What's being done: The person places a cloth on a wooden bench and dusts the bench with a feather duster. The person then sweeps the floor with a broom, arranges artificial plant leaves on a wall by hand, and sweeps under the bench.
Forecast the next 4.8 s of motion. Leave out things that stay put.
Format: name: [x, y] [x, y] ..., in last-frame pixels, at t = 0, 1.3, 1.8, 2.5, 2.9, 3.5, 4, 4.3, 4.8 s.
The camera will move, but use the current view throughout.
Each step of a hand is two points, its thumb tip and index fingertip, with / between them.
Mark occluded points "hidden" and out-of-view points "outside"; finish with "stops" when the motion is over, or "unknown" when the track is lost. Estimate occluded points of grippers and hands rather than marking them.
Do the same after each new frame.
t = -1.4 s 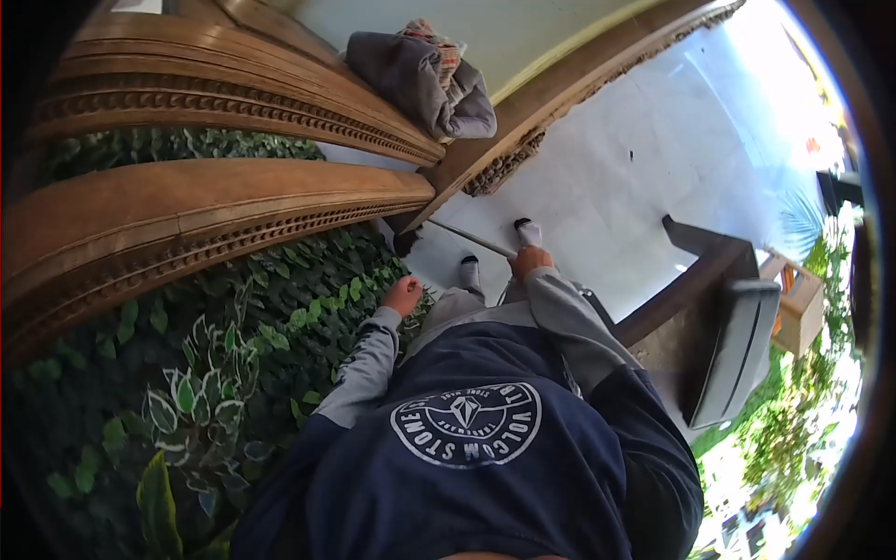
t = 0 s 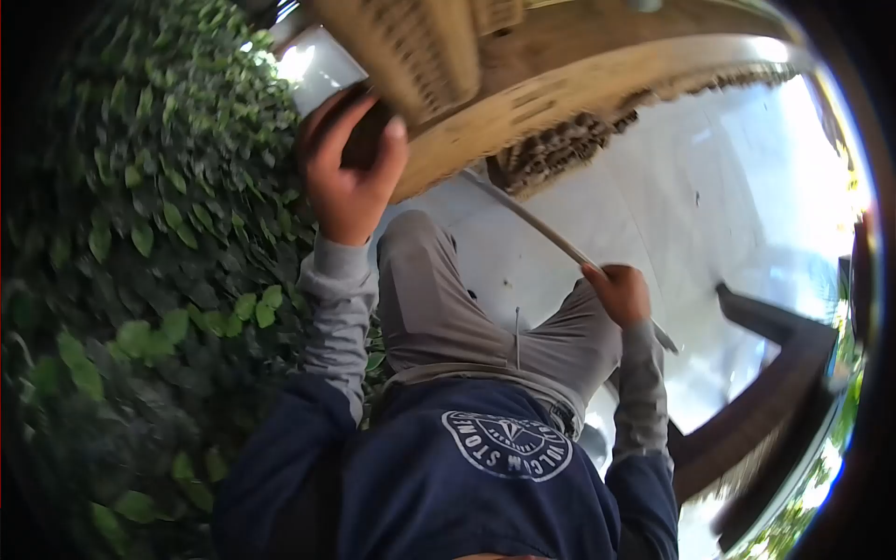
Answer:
broom with grey handle and blue head: [525, 214] [404, 245] [402, 218] [382, 229] [376, 239] [398, 233] [401, 231] [402, 225] [410, 222]
artificial branch with white-edged leaves: hidden [331, 351] [331, 351] [331, 351] [331, 351] [372, 264] [368, 273] [370, 275] [385, 277]
left hand: [391, 126]/[368, 99] [357, 200]/[346, 179] [463, 218]/[456, 229] [458, 213]/[461, 223] [440, 213]/[454, 223] [402, 261]/[395, 259] [388, 259]/[392, 263] [371, 261]/[374, 262] [384, 265]/[385, 266]
right hand: [587, 270]/[600, 285] [481, 303]/[475, 268] [524, 299]/[489, 300] [592, 422]/[557, 410] [603, 467]/[580, 424] [605, 429]/[591, 404] [597, 423]/[590, 402] [597, 415]/[588, 395] [594, 415]/[584, 394]

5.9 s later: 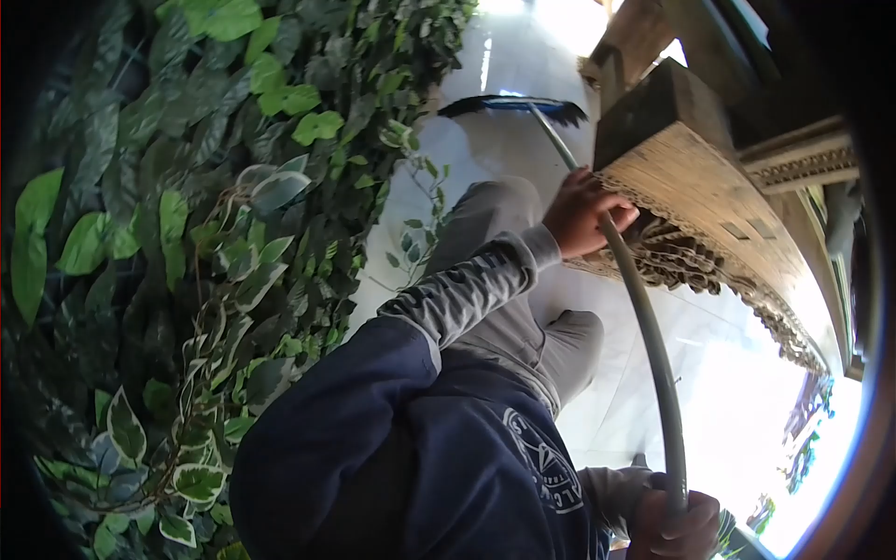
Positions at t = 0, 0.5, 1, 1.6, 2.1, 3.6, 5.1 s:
broom with grey handle and blue head: [588, 196] [565, 167] [570, 150] [570, 181] [579, 130] [548, 102] [559, 143]
artificial branch with white-edged leaves: [420, 203] [420, 203] [420, 203] [420, 203] [420, 203] [420, 203] [447, 182]
left hand: [628, 229]/[628, 204] [589, 201]/[577, 200] [586, 174]/[573, 174] [589, 222]/[580, 221] [577, 157]/[568, 155] [535, 122]/[535, 91] [452, 234]/[450, 232]
right hand: outside outside/[655, 523] [639, 541]/[643, 541] [657, 547]/[664, 525] [620, 492]/[630, 467] [528, 241]/[533, 232] [580, 283]/[576, 277]

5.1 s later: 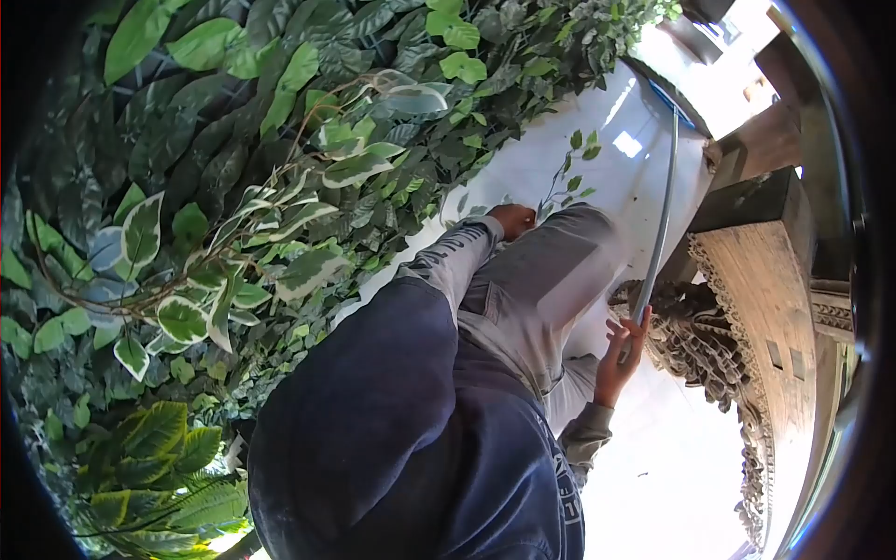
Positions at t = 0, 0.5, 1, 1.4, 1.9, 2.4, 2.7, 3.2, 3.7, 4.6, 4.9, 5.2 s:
broom with grey handle and blue head: [668, 196] [679, 208] [667, 200] [686, 214] [681, 256] [673, 261] [666, 248] [648, 165] [654, 151] [564, 231] stops
artificial branch with white-edged leaves: [560, 175] [518, 187] [532, 184] [559, 180] [588, 196] [578, 225] [573, 237] [63, 278] hidden hidden [711, 365] hidden
left hand: [531, 228]/[529, 225] [500, 182]/[500, 179] [511, 206]/[507, 189] [511, 180]/[505, 168] [532, 167]/[527, 161] [539, 171]/[530, 161] [549, 171]/[539, 160] [551, 188]/[540, 174] [549, 200]/[538, 191] [650, 239]/[656, 207] [671, 163]/[665, 126] [705, 180]/[700, 147]
right hand: [626, 329]/[624, 321] [628, 332]/[626, 325] [624, 330]/[623, 323] [623, 333]/[623, 327] [623, 346]/[638, 328] [633, 345]/[639, 335] [626, 344]/[631, 334] [571, 344]/[583, 331] [562, 288]/[568, 280] [530, 248]/[548, 220] [562, 212]/[574, 191] [544, 185]/[554, 160]

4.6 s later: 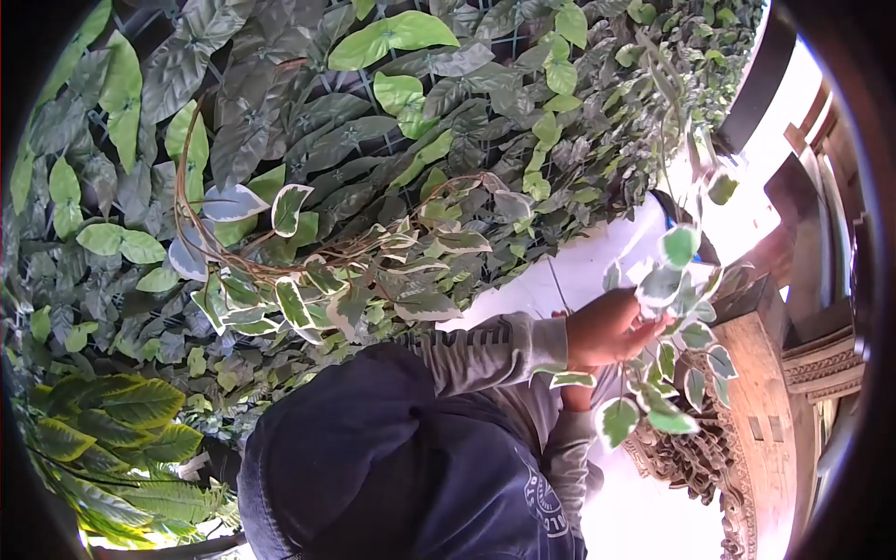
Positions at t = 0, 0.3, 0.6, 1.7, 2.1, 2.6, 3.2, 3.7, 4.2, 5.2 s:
artificial branch with white-edged leaves: [675, 308] [693, 260] [726, 267] [760, 125] [747, 53] outside outside outside outside outside
left hand: [662, 326]/[668, 305] [681, 272]/[680, 249] [700, 280]/[698, 260] [759, 104]/[725, 42] [745, 19]/outside [707, 334]/[627, 275] [694, 447]/[721, 439] [697, 435]/[723, 428] [694, 448]/[727, 446] [682, 453]/[716, 453]
right hand: [564, 340]/[580, 320] [598, 311]/[607, 297] [591, 288]/[599, 271] [608, 162]/[599, 140] [597, 150]/[607, 108] [535, 70]/[534, 50] [453, 50]/[485, 57] [425, 11]/[430, 16] [384, 37]/[368, 23] outside

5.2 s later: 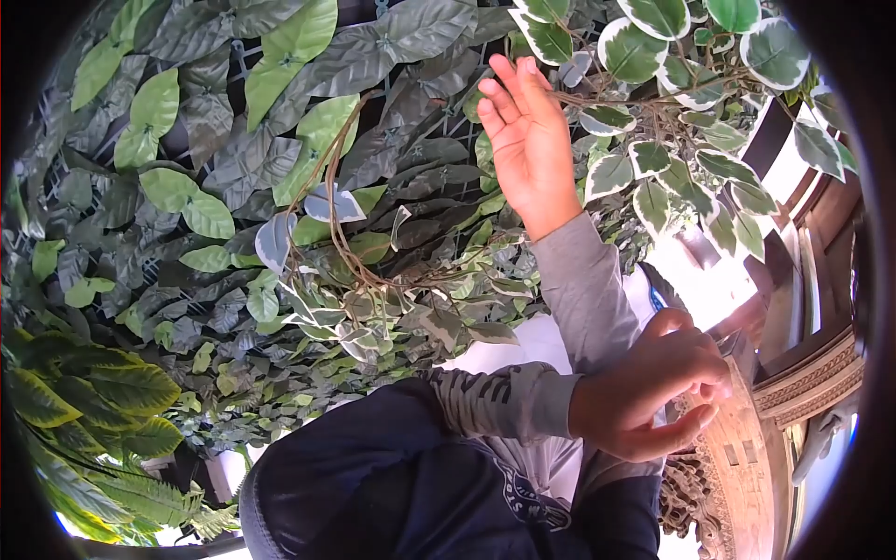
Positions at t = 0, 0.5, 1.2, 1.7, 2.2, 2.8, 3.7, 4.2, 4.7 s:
broom with grey handle and blue head: [657, 300] [657, 300] [657, 300] [657, 300] [628, 391] [628, 401] [685, 386] [693, 329] [679, 344]
artificial branch with white-edged leaves: [672, 105] [671, 153] [662, 180] [655, 197] stops
left hand: [702, 408]/[726, 389] [706, 412]/[733, 396] [706, 434]/[733, 422] [715, 438]/[741, 423] [618, 462]/[624, 456] [599, 431]/[603, 425] [647, 428]/[646, 424] [632, 358]/[635, 343] [592, 413]/[592, 392]
right hand: [534, 69]/[520, 64] [522, 75]/[511, 70] [519, 119]/[504, 106] [559, 329]/[546, 310] [544, 465]/[562, 468] [570, 452]/[578, 454] [617, 511]/[618, 504] [635, 374]/[633, 372] [626, 385]/[630, 382]

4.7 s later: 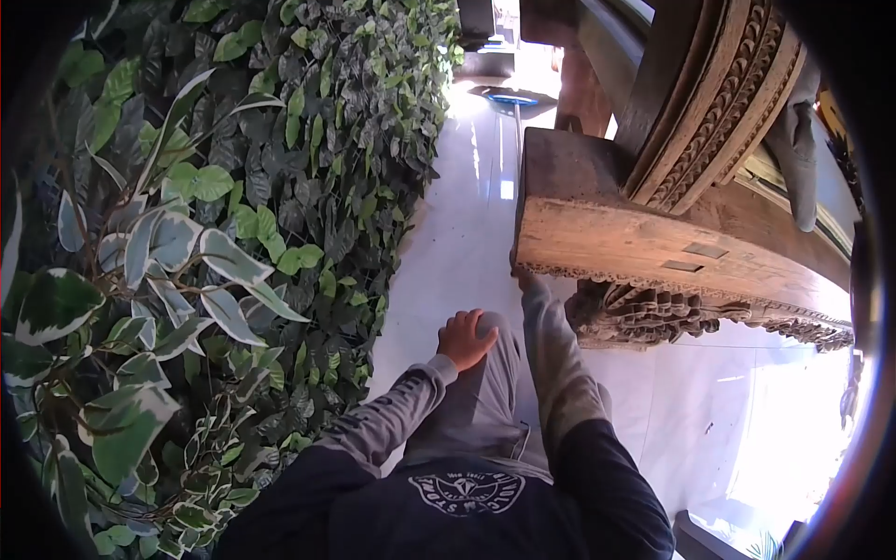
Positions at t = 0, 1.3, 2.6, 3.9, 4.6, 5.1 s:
broom with grey handle and blue head: [518, 182] [560, 316] [571, 346] [505, 243] [570, 304] [633, 319]
left hand: [494, 333]/[478, 313] [571, 309]/[553, 311] [586, 319]/[563, 323] [522, 237]/[519, 235] [572, 289]/[559, 290] [572, 273]/[563, 268]
right hand: [514, 261]/[516, 253] outside unknown

